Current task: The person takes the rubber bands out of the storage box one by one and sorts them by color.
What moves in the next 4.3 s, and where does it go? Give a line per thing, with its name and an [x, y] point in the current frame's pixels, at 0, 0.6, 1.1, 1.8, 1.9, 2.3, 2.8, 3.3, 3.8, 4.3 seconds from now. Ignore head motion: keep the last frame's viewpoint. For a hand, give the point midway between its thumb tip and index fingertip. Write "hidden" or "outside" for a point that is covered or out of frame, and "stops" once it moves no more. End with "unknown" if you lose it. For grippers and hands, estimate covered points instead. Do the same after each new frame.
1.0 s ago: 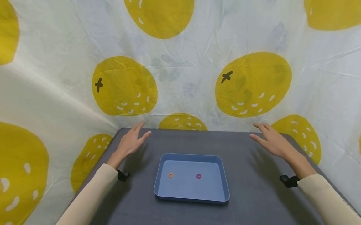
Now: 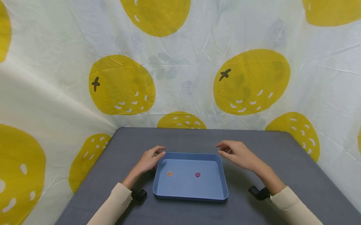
yellow rubber band: hidden hidden hidden hidden hidden hidden hidden [169, 173] [170, 173] [177, 164]
right hand: [221, 152] [203, 155] [190, 160] [180, 163] [179, 164] [176, 166] [172, 173] [173, 173] [174, 172] [180, 165]

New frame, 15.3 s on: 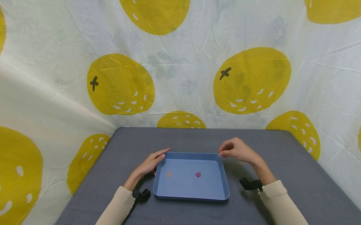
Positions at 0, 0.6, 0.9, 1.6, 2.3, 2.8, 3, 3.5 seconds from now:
yellow rubber band: [220, 156] [241, 158] [246, 162] stops
right hand: [224, 155] [246, 157] [250, 160] [250, 164] [251, 162] [251, 159] [249, 156] [240, 156]

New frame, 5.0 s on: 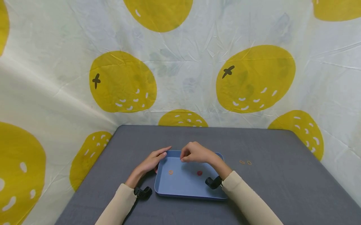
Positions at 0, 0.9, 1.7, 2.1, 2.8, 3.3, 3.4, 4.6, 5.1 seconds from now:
yellow rubber band: [171, 172] [171, 172] [171, 173] [171, 173] [172, 172] [174, 169] [176, 168] [214, 155] [237, 152]
right hand: [185, 161] [175, 169] [173, 173] [174, 174] [174, 171] [177, 169] [179, 167] [218, 155] [242, 153]

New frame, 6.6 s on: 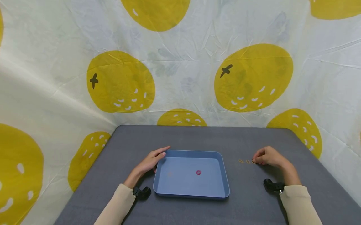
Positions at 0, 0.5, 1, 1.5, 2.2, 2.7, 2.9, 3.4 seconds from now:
right hand: [258, 162] [258, 161] [259, 161] [259, 158] [254, 153] [246, 153] [241, 154] [227, 153]

